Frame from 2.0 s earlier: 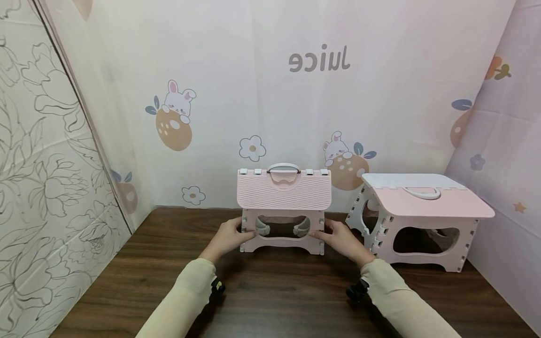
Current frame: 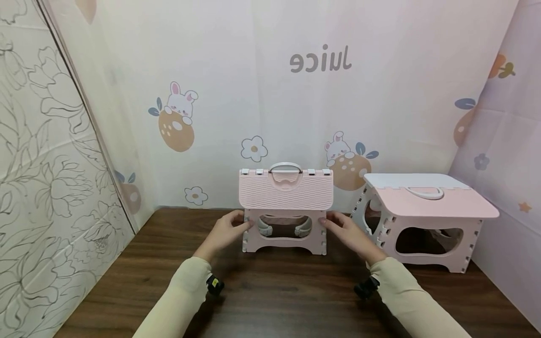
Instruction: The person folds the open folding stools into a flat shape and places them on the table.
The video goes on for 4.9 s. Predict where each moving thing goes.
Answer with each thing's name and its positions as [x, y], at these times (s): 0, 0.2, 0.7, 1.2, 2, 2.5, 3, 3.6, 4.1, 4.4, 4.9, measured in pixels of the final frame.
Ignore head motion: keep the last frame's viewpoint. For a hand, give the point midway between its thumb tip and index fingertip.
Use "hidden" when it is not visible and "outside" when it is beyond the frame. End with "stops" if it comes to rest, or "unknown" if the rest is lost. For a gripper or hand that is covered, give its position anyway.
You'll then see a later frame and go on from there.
left hand: [260, 221] [258, 219] [256, 214] stops
right hand: [330, 218] [332, 217] [333, 214] [333, 210] stops

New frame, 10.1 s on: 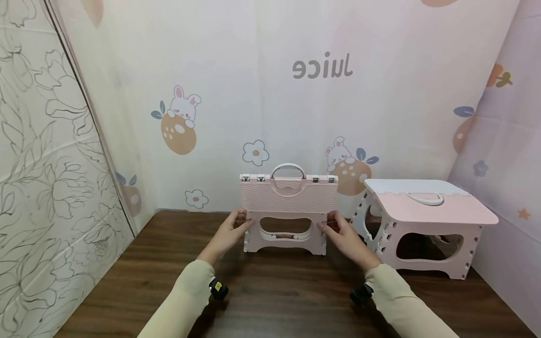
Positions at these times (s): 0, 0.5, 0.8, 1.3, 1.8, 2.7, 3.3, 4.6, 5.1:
pink and white folding stool: [287, 213] [288, 210] [287, 210] [286, 212] [287, 215] [286, 222] [287, 227] stops
left hand: [260, 218] [260, 216] [260, 214] [259, 216] [259, 220] [258, 227] [259, 230] stops
right hand: [330, 221] [331, 219] [332, 220] [331, 222] [331, 225] [330, 231] [331, 234] stops

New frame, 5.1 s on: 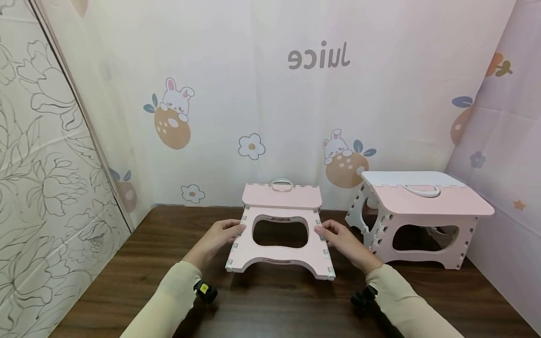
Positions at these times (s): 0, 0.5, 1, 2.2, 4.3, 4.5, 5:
pink and white folding stool: [281, 223] [273, 224] [259, 223] [232, 226] [193, 238] [190, 238] [186, 242]
left hand: [252, 227] [244, 229] [230, 228] [202, 232] unknown
right hand: [325, 230] [317, 231] [304, 231] [275, 236] [233, 245] [230, 246] [225, 248]

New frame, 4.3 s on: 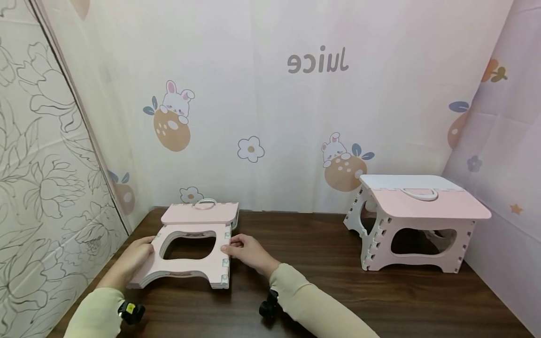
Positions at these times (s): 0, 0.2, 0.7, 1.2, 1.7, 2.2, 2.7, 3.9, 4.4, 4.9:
pink and white folding stool: [191, 240] [188, 241] [184, 244] [179, 244] [176, 247] stops
right hand: [232, 248] [229, 248] [223, 251] [219, 252] [215, 254] [214, 256] [214, 259] [216, 255] [220, 249] [229, 246]

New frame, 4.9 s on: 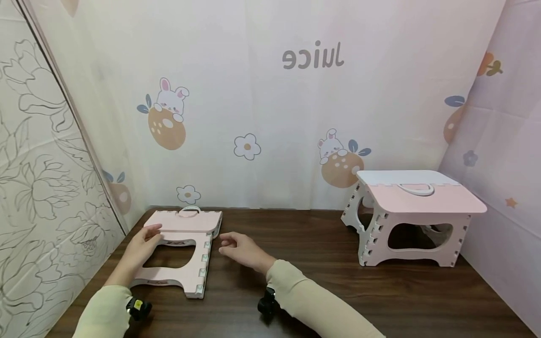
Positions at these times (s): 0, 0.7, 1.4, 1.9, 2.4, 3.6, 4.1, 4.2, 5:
left hand: [168, 230] [185, 230] [204, 229] [220, 228] [230, 229] [249, 226] [253, 220] [255, 218] [265, 213]
right hand: [226, 245] [251, 241] [268, 233] [280, 232] [289, 233] [306, 229] [312, 223] [314, 221] [331, 212]

